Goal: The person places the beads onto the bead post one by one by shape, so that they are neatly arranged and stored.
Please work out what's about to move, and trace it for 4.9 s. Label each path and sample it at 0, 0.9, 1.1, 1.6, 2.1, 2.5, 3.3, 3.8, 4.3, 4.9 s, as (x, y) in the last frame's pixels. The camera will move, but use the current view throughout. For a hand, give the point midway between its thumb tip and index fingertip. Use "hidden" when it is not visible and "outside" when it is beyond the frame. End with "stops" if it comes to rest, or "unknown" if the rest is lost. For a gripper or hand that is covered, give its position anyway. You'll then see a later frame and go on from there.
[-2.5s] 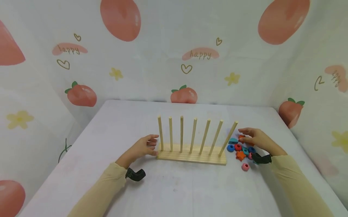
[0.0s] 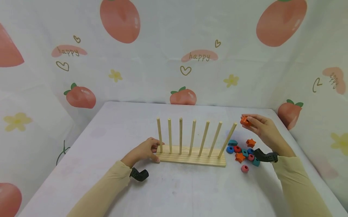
orange star bead: (245, 121) (234, 102) (223, 102) (205, 111) (196, 116) (194, 116) (195, 117) (194, 124) (192, 139) (191, 147)
right hand: (244, 118) (235, 101) (221, 101) (202, 110) (194, 115) (192, 116) (193, 115) (192, 123) (190, 140) (189, 148)

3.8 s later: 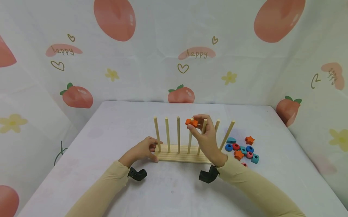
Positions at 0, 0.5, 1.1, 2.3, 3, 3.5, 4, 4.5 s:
orange star bead: (191, 123) (190, 138) (189, 146) (189, 151) stops
right hand: (190, 122) (188, 139) (187, 147) (186, 151) (187, 145) (197, 120) (234, 115) (257, 116)

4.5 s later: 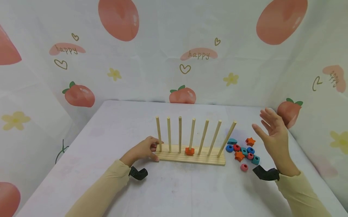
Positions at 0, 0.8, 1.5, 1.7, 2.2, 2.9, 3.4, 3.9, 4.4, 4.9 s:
orange star bead: (250, 142) (250, 142) (250, 142) (250, 141) (250, 141) (250, 121) (252, 107) (244, 106) (223, 112) (206, 117)
right hand: (259, 117) (252, 135) (248, 141) (249, 142) (249, 141) (248, 121) (251, 106) (244, 105) (223, 112) (206, 117)

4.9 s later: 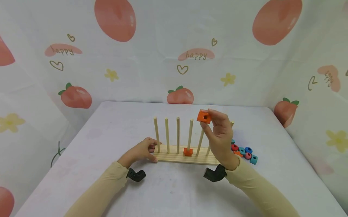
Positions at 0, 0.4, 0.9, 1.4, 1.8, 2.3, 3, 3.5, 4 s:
orange star bead: (204, 117) (197, 119) (193, 116) (192, 117) (192, 118) (190, 129) (188, 148) stops
right hand: (204, 117) (197, 119) (193, 117) (190, 117) (191, 119) (189, 130) (187, 149) (188, 149) (187, 143)

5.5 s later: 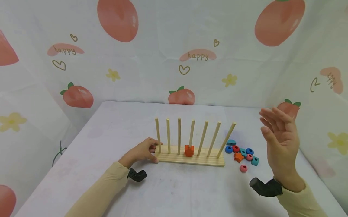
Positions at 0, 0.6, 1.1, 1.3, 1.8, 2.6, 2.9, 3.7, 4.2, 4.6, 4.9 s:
orange star bead: (238, 157) (238, 157) (238, 156) (238, 156) (239, 157) (240, 133) (246, 123) (236, 113) (216, 111) (205, 116) (200, 123)
right hand: (267, 119) (239, 147) (237, 159) (237, 159) (238, 160) (240, 134) (242, 121) (233, 113) (215, 112) (203, 116) (198, 123)

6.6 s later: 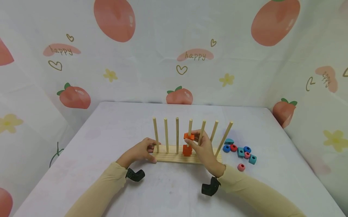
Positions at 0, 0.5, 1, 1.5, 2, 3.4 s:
orange star bead: (189, 137) (188, 144) stops
right hand: (186, 137) (185, 146) (185, 149) (185, 144) (194, 116) (236, 118)

